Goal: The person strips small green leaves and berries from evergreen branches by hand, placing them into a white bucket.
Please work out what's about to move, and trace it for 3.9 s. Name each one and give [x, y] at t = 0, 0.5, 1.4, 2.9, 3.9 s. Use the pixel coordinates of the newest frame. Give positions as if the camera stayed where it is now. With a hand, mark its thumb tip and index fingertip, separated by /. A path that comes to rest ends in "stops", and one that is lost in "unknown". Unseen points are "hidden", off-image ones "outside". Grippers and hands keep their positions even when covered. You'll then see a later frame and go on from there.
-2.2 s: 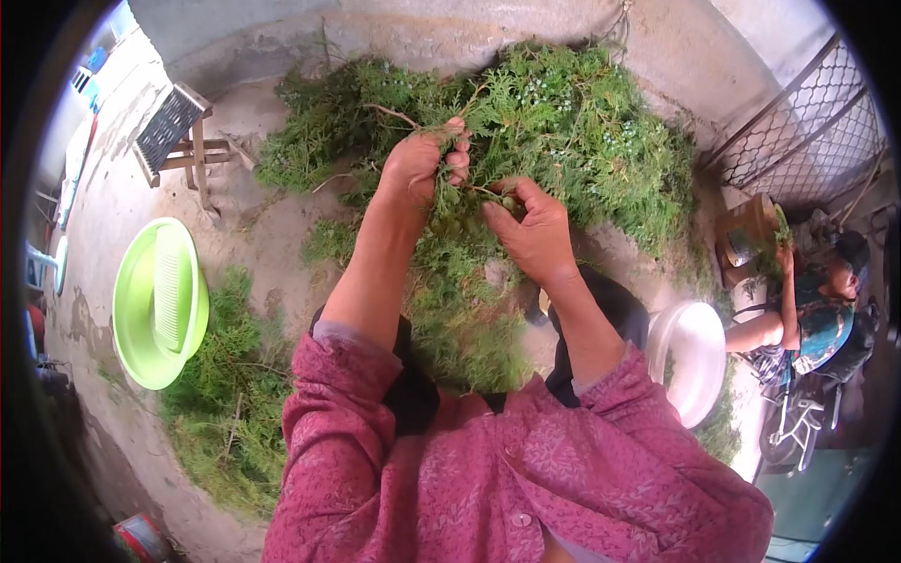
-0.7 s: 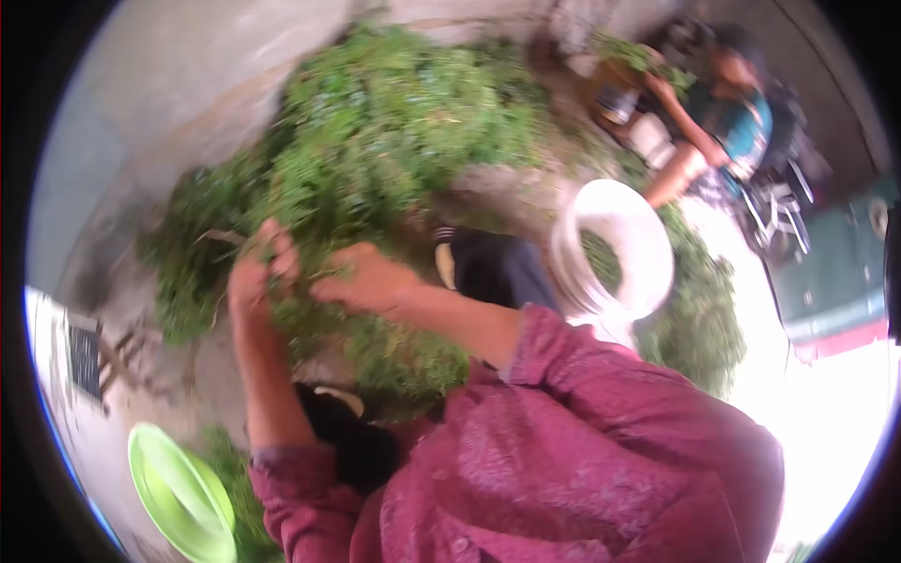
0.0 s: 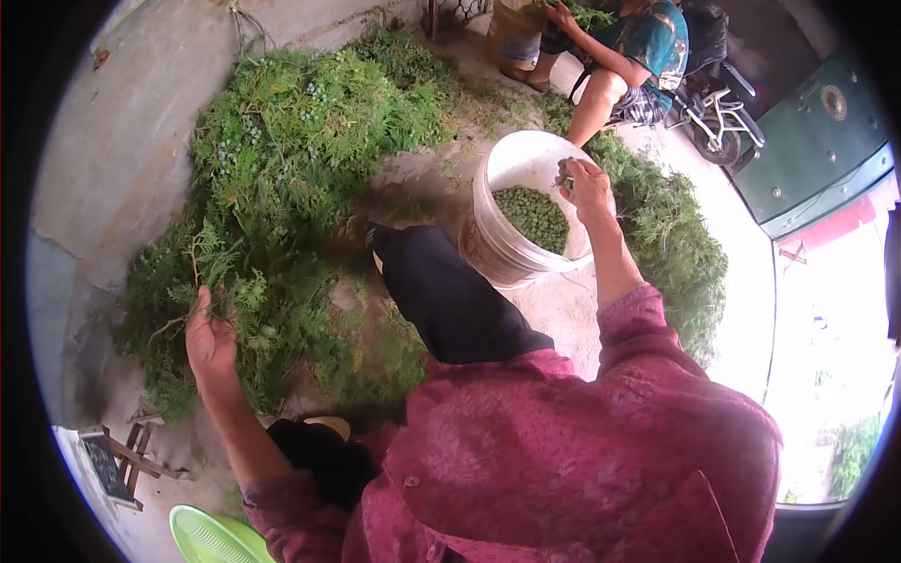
evergreen branch with forked brown stem: [220, 298] [217, 304] [200, 318] [199, 327] [197, 332]
left hand: [208, 296]/[208, 285] [207, 295]/[206, 284] [181, 302]/[185, 290] [177, 313]/[183, 308] [169, 323]/[175, 316]
right hand: [569, 157]/[560, 162] [540, 154]/[534, 163] [246, 370]/[242, 342] [227, 377]/[232, 367] [226, 378]/[228, 378]

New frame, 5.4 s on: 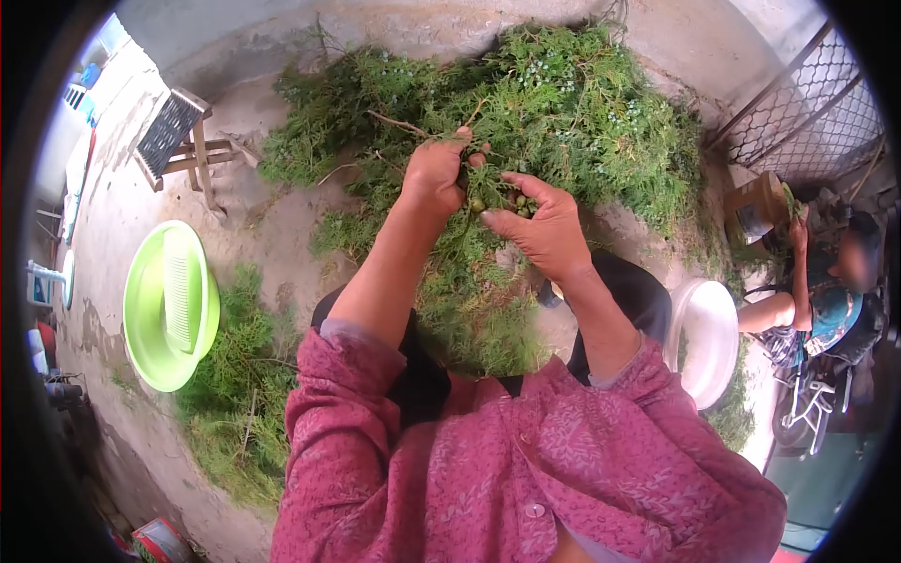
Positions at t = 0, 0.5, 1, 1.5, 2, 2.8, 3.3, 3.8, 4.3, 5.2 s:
evergreen branch with forked brown stem: [470, 158] [470, 159] [472, 162] [483, 165] [455, 158] [465, 162] [475, 200] [496, 227] [384, 265] hidden
handful of green berries: [524, 205] hidden hidden hidden [521, 257] [495, 259] [518, 285] [543, 313] [595, 325] hidden
left hand: [463, 127]/[472, 132] [465, 127]/[468, 132] [479, 136]/[458, 137] [490, 144]/[483, 147] [463, 133]/[458, 138] [473, 140]/[464, 145] [475, 168]/[455, 169] [510, 201]/[471, 189] [377, 193]/[394, 209] [297, 476]/[287, 474]
right hand: [487, 217]/[495, 183] [463, 225]/[478, 197] [481, 209]/[484, 189] [493, 221]/[492, 228] [519, 231]/[507, 224] [483, 235]/[485, 238] [509, 258]/[504, 257] [550, 281]/[530, 276] [612, 299]/[579, 296] [697, 332]/[698, 328]

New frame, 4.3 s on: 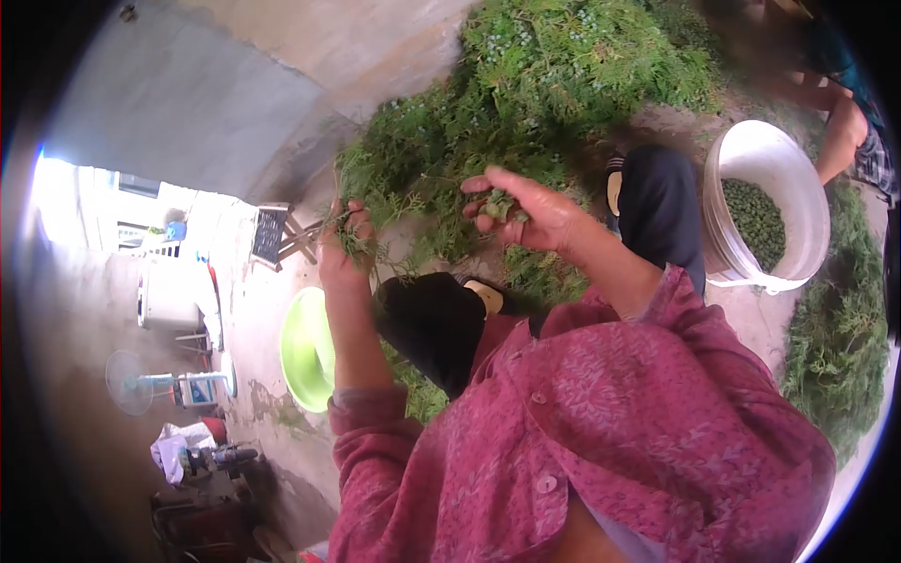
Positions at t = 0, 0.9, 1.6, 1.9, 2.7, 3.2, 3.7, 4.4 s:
left hand: [331, 201]/[344, 204] [413, 438]/[406, 437] [398, 194]/[387, 182] [412, 222]/[407, 211] [424, 227]/[420, 213] [432, 229]/[427, 209] [434, 234]/[428, 214] [422, 218]/[415, 204]
right hand: [484, 180]/[470, 193] [743, 182]/[750, 179] [522, 230]/[528, 225] [534, 253]/[537, 239] [539, 233]/[544, 230] [532, 234]/[533, 234] [498, 171]/[502, 173] [500, 152]/[505, 151]

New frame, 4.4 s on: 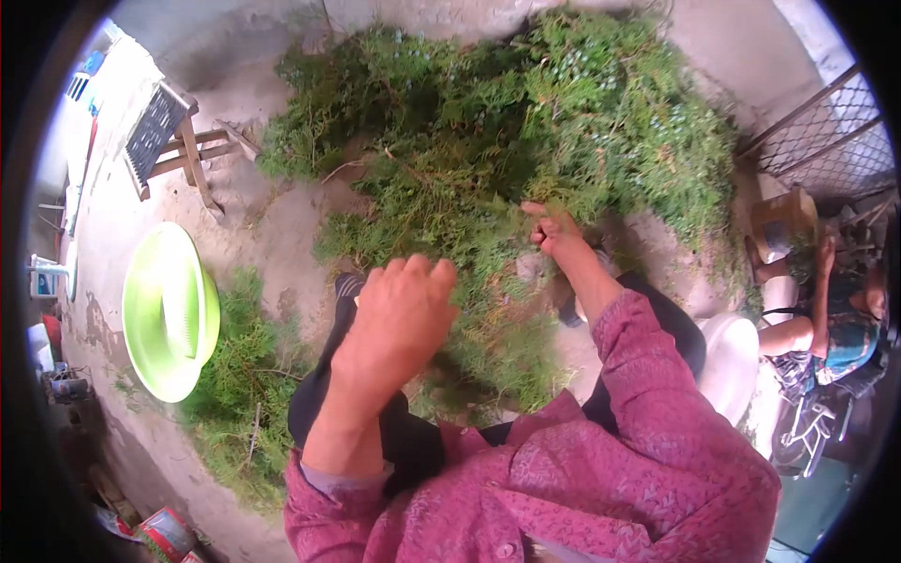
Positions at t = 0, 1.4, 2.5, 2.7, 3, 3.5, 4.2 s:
evergreen sprig with blue-green berries: [514, 214] [595, 180] [577, 220] [581, 228] [588, 232] [587, 246] [591, 253]
left hand: [443, 310]/[438, 277] [586, 195]/[585, 199] [558, 235]/[553, 226] [565, 240]/[560, 231] [575, 242]/[572, 231] [567, 250]/[565, 250] [579, 252]/[580, 253]
right hand: [529, 206]/[537, 210] [679, 182]/[669, 165] [699, 193]/[685, 194] [661, 213]/[636, 209] [657, 231]/[629, 208] [653, 201]/[649, 196] [636, 211]/[632, 211]

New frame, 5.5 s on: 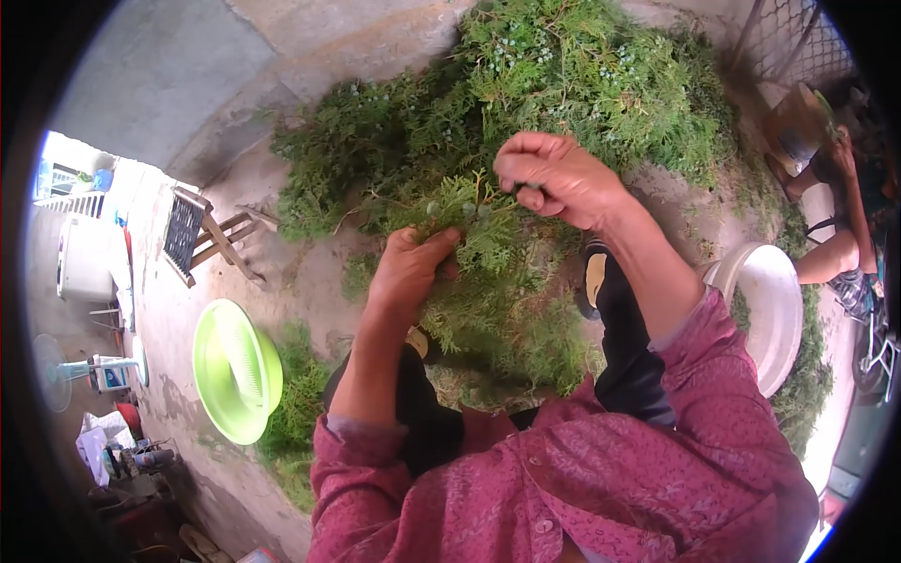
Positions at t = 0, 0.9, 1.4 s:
handful of blue-green berries: [527, 189] [496, 204] [532, 169]
right hand: [505, 168]/[507, 167] [470, 227]/[483, 207] [530, 127]/[516, 153]

